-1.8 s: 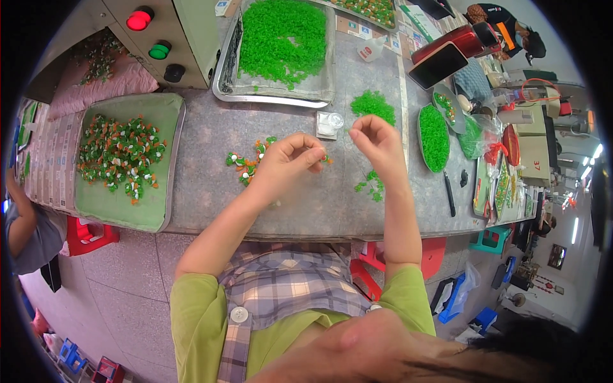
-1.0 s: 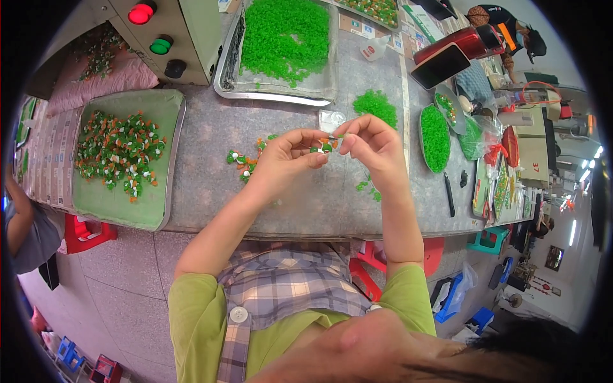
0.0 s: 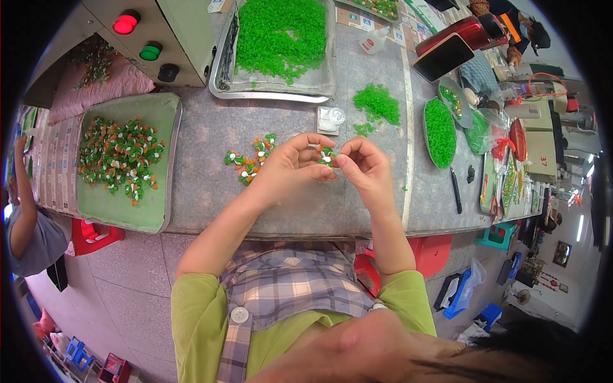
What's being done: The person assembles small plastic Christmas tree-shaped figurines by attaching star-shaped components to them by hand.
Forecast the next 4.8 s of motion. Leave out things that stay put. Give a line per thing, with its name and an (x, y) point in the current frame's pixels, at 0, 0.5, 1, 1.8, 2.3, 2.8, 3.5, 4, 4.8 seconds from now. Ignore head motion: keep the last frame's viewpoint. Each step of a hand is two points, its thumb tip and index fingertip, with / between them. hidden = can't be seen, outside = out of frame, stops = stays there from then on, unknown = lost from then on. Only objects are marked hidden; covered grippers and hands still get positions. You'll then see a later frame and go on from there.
small green tree figurine with white base and orange tip: (327, 157) (326, 160) (328, 163) (326, 167) (323, 151) (327, 157) (328, 164) (312, 142) (323, 151)
tiny green plastic star: hidden hidden hidden hidden hidden (357, 125) (334, 164) (345, 123) (331, 156)
left hand: (329, 169)/(334, 144) (331, 174)/(330, 149) (329, 176)/(330, 151) (330, 174)/(329, 133) (318, 151)/(325, 145) (324, 160)/(329, 152) (326, 168)/(325, 160) (308, 140)/(313, 122) (325, 166)/(329, 130)
right hand: (339, 157)/(341, 156) (336, 160)/(340, 157) (337, 165)/(344, 162) (340, 172)/(340, 162) (374, 119)/(377, 117) (360, 123)/(363, 122) (338, 163)/(340, 161) (347, 119)/(351, 123) (335, 156)/(336, 153)

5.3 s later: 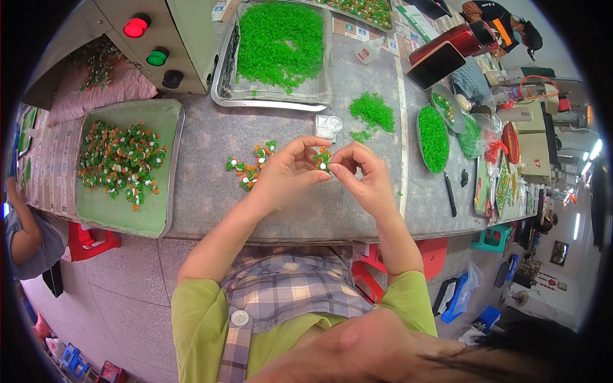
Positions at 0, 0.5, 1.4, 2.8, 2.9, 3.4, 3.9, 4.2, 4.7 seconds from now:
small green tree figurine with white base and orange tip: hidden hidden hidden (325, 171) (325, 168) (321, 146) (319, 144) (327, 157) (328, 162)
tiny green plastic star: hidden hidden hidden (335, 164) (335, 161) (341, 121) (335, 141) (341, 144) (334, 159)
left hand: (328, 177)/(329, 142) (327, 180)/(328, 149) (237, 134)/(233, 126) (328, 171)/(327, 164) (328, 170)/(327, 163) (318, 145)/(319, 141) (318, 145)/(321, 126) (333, 167)/(336, 141) (333, 176)/(334, 148)
right hand: (331, 166)/(335, 163) (332, 167)/(334, 166) (376, 174)/(379, 170) (338, 164)/(339, 161) (337, 162)/(338, 162) (346, 124)/(349, 122) (342, 138)/(341, 138) (350, 140)/(346, 141) (338, 161)/(344, 158)

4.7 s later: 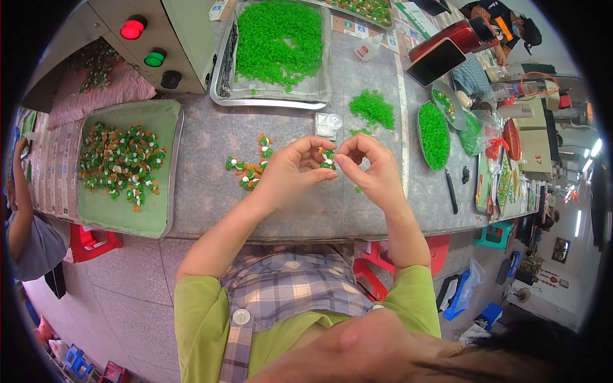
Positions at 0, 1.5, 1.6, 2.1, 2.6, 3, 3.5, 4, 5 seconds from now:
small green tree figurine with white base and orange tip: (328, 160) (333, 166) (333, 165) (334, 169) (322, 154) (329, 168) (332, 177) (330, 172) (319, 144)
tiny green plastic star: hidden hidden hidden hidden hidden (359, 158) (334, 163) (336, 172) (344, 124)
left hand: (333, 174)/(334, 146) (338, 180)/(337, 152) (337, 179)/(339, 153) (330, 172)/(339, 149) (319, 152)/(323, 146) (328, 165)/(327, 158) (332, 168)/(333, 172) (328, 175)/(327, 166) (322, 149)/(322, 128)
right hand: (338, 158)/(344, 156) (345, 158)/(344, 160) (350, 157)/(347, 159) (348, 163)/(342, 159) (377, 128)/(379, 125) (363, 150)/(362, 149) (339, 164)/(338, 158) (338, 171)/(342, 169) (348, 123)/(350, 125)

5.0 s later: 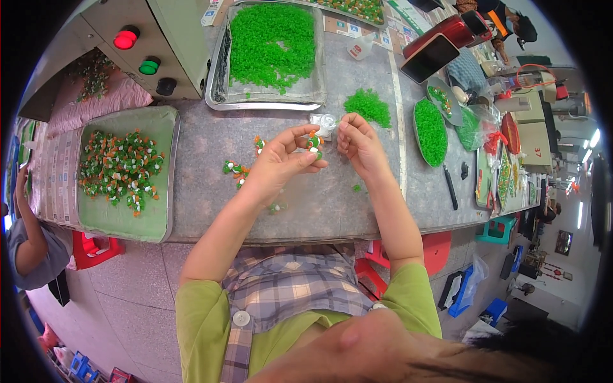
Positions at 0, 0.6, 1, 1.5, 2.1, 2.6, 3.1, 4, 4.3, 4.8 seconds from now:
small green tree figurine with white base and orange tip: (314, 145) (318, 154) (318, 155) (321, 157) (322, 160) hidden hidden hidden hidden hidden
small green tree figurine with white base and orange tip: (259, 143) (259, 143) (259, 143) (259, 143) (259, 143) (259, 143) (280, 150) (323, 165) (315, 154) (309, 140)
tiny green plastic star: (339, 124) (326, 153) (326, 157) (328, 160) (328, 161) hidden hidden hidden hidden hidden
tiny green plastic star: hidden hidden hidden hidden hidden hidden hidden (333, 160) (346, 136) (336, 122)
left hand: (316, 150)/(316, 129) (324, 165)/(319, 135) (325, 169)/(322, 139) (326, 171)/(323, 140) (325, 174)/(324, 142) (131, 148)/(127, 127) (256, 138)/(250, 131) (327, 166)/(325, 160) (324, 160)/(321, 147) (314, 151)/(313, 126)
right hand: (343, 123)/(345, 125) (331, 154)/(334, 151) (329, 157)/(332, 154) (333, 159)/(333, 159) (332, 158)/(333, 159) (378, 151)/(379, 149) (378, 157)/(381, 155) (338, 162)/(339, 157) (345, 139)/(347, 139) (341, 123)/(345, 121)

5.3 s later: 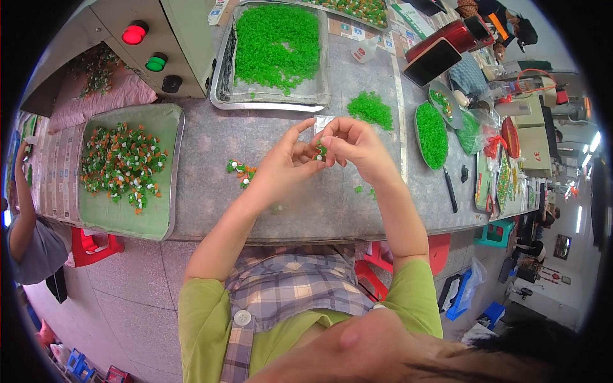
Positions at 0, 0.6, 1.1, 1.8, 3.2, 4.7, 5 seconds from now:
small green tree figurine with white base and orange tip: (320, 150) (323, 154) (324, 159) (325, 166) (327, 159) (320, 155) (313, 142)
tiny green plastic star: (322, 142) (345, 148) (333, 159) (332, 163) hidden hidden hidden
tiny green plastic star: hidden hidden hidden hidden (380, 130) (340, 147) (343, 126)
left hand: (323, 163)/(313, 126) (328, 165)/(329, 141) (331, 176)/(324, 147) (334, 185)/(322, 154) (316, 151)/(321, 152) (322, 160)/(323, 150) (308, 141)/(311, 127)
right hand: (325, 138)/(327, 142) (350, 148)/(351, 146) (334, 160)/(339, 159) (336, 165)/(342, 164) (381, 133)/(379, 129) (340, 153)/(339, 153) (348, 124)/(348, 127)

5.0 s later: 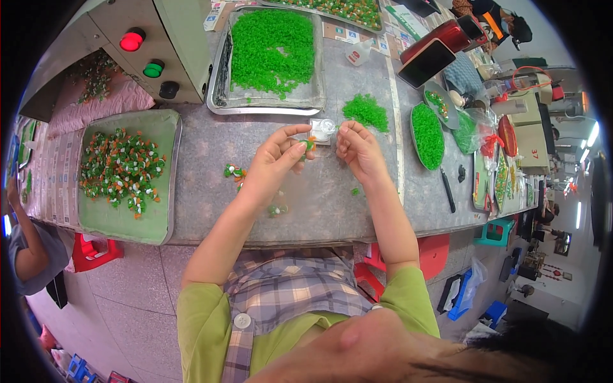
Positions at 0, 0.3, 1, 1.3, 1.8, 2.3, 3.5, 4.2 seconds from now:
small green tree figurine with white base and orange tip: (308, 145) (306, 145) (318, 154) (316, 155) (318, 158) (281, 138) hidden hidden
small green tree figurine with white base and orange tip: hidden hidden hidden hidden hidden hidden (301, 172) (318, 166)
tiny green plastic star: (339, 128) (337, 128) (327, 156) (324, 157) (324, 160) hidden hidden hidden
tiny green plastic star: hidden hidden hidden hidden hidden hidden (348, 163) (331, 164)
left hand: (305, 144)/(308, 130) (306, 144)/(311, 128) (322, 168)/(319, 138) (322, 167)/(316, 138) (323, 172)/(321, 143) (288, 152)/(284, 121) (318, 178)/(310, 166) (324, 169)/(321, 163)
right hand: (344, 126)/(344, 129) (341, 128)/(342, 130) (332, 154)/(332, 152) (328, 156)/(329, 155) (328, 161)/(329, 159) (353, 157)/(354, 153) (353, 165)/(350, 158) (336, 162)/(336, 161)

